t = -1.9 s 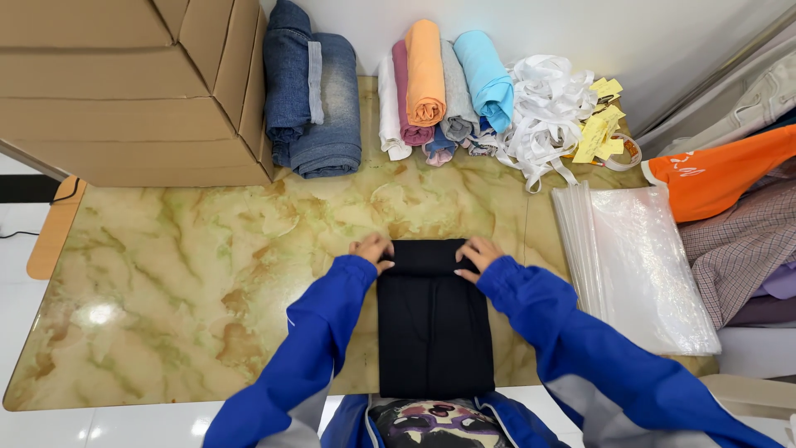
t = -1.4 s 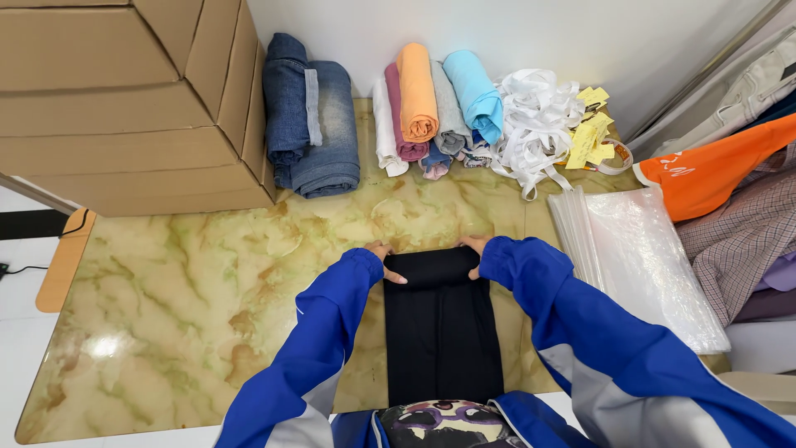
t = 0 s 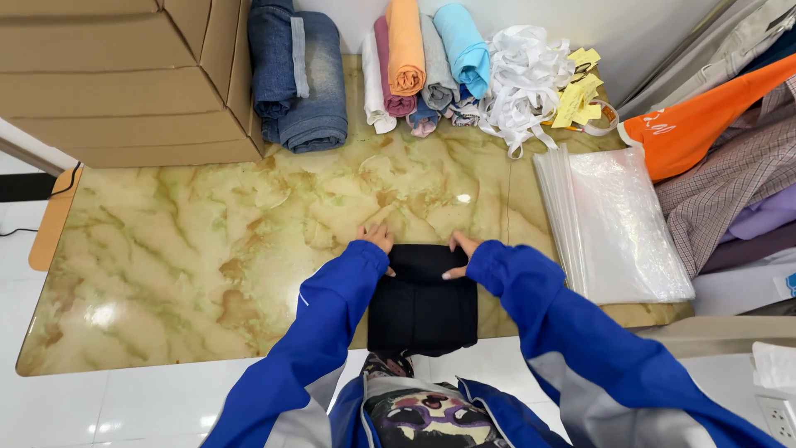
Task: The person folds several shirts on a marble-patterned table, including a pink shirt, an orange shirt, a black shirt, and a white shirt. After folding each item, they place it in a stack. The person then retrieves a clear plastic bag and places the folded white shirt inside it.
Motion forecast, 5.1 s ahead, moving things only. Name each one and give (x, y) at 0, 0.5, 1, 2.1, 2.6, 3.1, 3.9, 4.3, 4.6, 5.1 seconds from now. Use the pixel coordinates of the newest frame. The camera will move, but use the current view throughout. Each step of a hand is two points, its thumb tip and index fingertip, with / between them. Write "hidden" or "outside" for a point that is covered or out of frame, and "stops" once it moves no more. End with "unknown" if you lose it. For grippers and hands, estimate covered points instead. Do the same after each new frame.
black shirt: (422, 299) (417, 290) (425, 267) (425, 260) (434, 261) (431, 247) (419, 211) (401, 171) (418, 93) (447, 16)
left hand: (385, 261)/(389, 242) (383, 209)/(381, 211) (388, 198)/(391, 188) (413, 233)/(405, 200) (415, 254)/(413, 211) (414, 253)/(423, 216) (407, 215)/(382, 216) (412, 164)/(403, 175) (428, 87)/(407, 103) (443, 52)/(436, 61)
right hand: (443, 277)/(452, 250) (438, 251)/(429, 210) (437, 222)/(425, 179) (448, 240)/(438, 202) (451, 250)/(440, 214) (445, 261)/(438, 219) (432, 245)/(436, 202) (405, 198)/(425, 163) (418, 120)/(449, 90) (446, 27)/(471, 18)

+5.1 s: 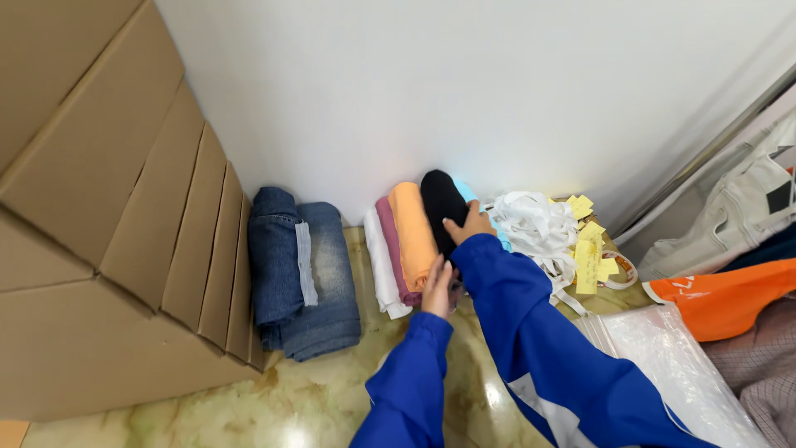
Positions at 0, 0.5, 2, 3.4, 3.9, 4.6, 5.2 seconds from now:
black shirt: (446, 215) (460, 239) stops
left hand: (451, 259)/(440, 255) (422, 315)/(431, 308) outside outside outside outside outside
right hand: (445, 220)/(467, 208) (502, 266)/(506, 257) outside outside outside outside outside

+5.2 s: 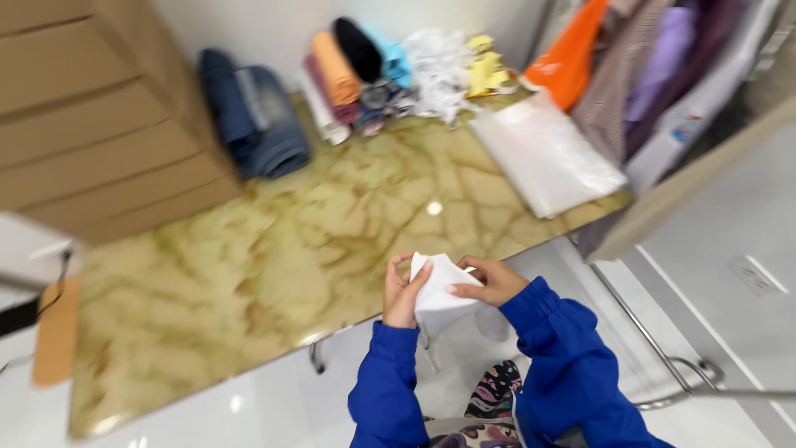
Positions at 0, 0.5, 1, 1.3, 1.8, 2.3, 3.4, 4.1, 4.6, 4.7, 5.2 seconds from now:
white shirt: (445, 299) (401, 331) (409, 337) (432, 357) (441, 339) (438, 331) (438, 326) (422, 304) (438, 374) (443, 376) (486, 374)
left hand: (430, 265)/(414, 256) (382, 287)/(370, 281) (398, 294)/(371, 276) (419, 307)/(403, 272) (349, 305)/(344, 303) (354, 352)/(354, 330) (348, 341)/(332, 326) (451, 300)/(451, 315) (452, 342)/(470, 322) (451, 333)/(471, 322) (489, 332)/(482, 313)
right hand: (450, 289)/(453, 278) (396, 318)/(404, 304) (410, 297)/(411, 287) (420, 312)/(417, 299) (519, 245)/(519, 241) (517, 269)/(521, 277) (526, 269)/(526, 268) (436, 287)/(432, 301) (444, 357)/(442, 334) (448, 337)/(449, 328) (501, 336)/(489, 319)

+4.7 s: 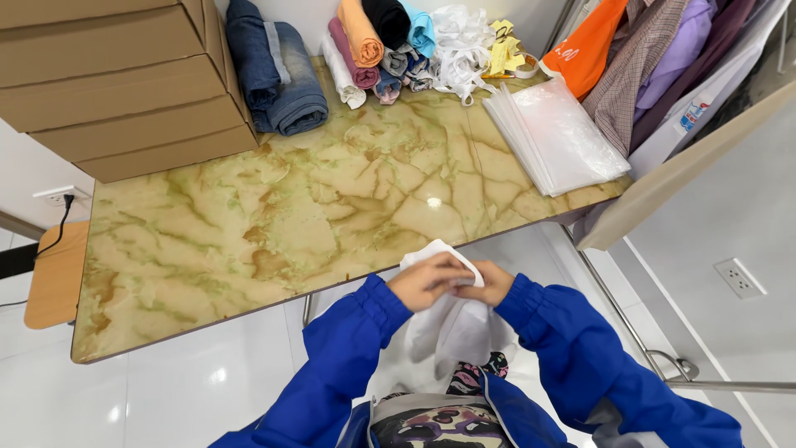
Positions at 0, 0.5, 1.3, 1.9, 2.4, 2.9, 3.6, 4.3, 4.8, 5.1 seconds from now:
white shirt: (442, 324) (483, 323) (460, 281) (425, 246) (418, 220) (418, 198) (416, 202) (417, 213) (415, 221) (416, 219)
left hand: (454, 283)/(474, 274) (491, 280)/(485, 264) (414, 269)/(415, 257) (381, 212)/(374, 207) (370, 156)/(362, 155) (369, 134)/(364, 123) (407, 169)/(400, 164) (369, 124)/(365, 162) (377, 173)/(358, 162) (380, 177)/(377, 162)
right hand: (448, 291)/(450, 282) (500, 293)/(490, 277) (513, 274)/(511, 277) (474, 210)/(472, 212) (456, 141)/(447, 142) (448, 104)/(431, 122) (442, 112)/(427, 135) (435, 161)/(436, 153) (436, 169)/(438, 158) (435, 167)/(433, 152)

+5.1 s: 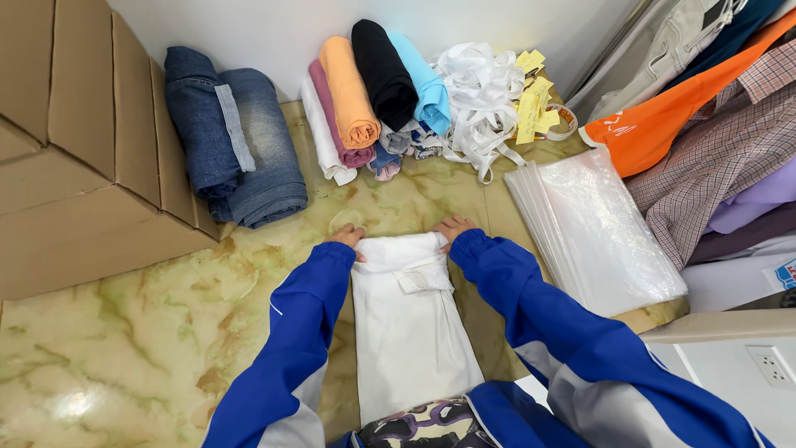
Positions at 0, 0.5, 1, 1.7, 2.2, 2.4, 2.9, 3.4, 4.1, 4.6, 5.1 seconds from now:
white shirt: (409, 321) (414, 325) (416, 336) (414, 334) (410, 333) (412, 330) (415, 330) (422, 331) (429, 333) (422, 335) (417, 304)
left hand: (367, 263)/(364, 240) (384, 267)/(371, 270) (378, 289)/(368, 258) (367, 303)/(371, 288) (362, 306)/(364, 274) (360, 271)/(361, 266) (362, 296)/(362, 279) (386, 315)/(376, 277) (390, 297)/(385, 280) (387, 310)/(387, 276) (376, 297)/(378, 260)
right hand: (435, 253)/(433, 230) (455, 267)/(444, 257) (441, 279)/(438, 249) (448, 293)/(442, 282) (437, 290)/(420, 263) (433, 274)/(422, 251) (441, 278)/(436, 262) (444, 273)/(440, 269) (449, 290)/(441, 266) (444, 299)/(445, 270) (443, 267)/(433, 245)

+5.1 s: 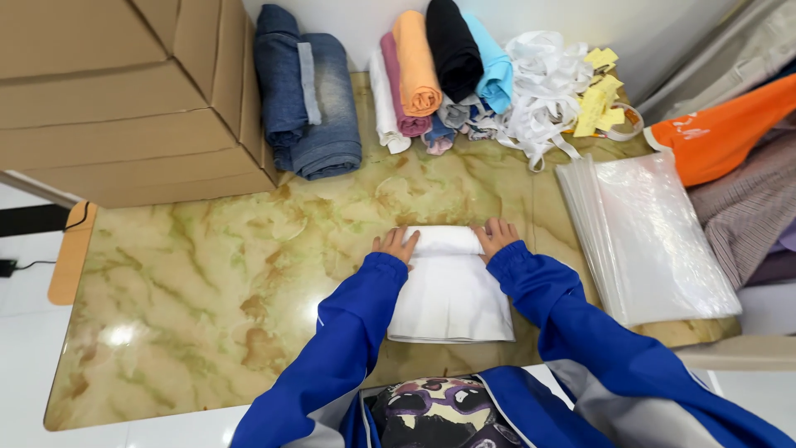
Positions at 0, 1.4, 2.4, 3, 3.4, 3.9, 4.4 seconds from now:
white shirt: (448, 283) (430, 282) (429, 259) (426, 251) (420, 245) (423, 242) (439, 172)
left hand: (409, 268)/(417, 234) (407, 265)/(409, 234) (415, 257)/(420, 229) (409, 257)/(414, 232) (413, 270)/(413, 234) (405, 257)/(418, 232) (419, 171)/(428, 183)
right hand: (479, 252)/(473, 227) (452, 268)/(446, 245) (446, 270)/(442, 233) (448, 265)/(443, 233) (449, 258)/(451, 231) (446, 256)/(456, 232) (437, 201)/(445, 188)

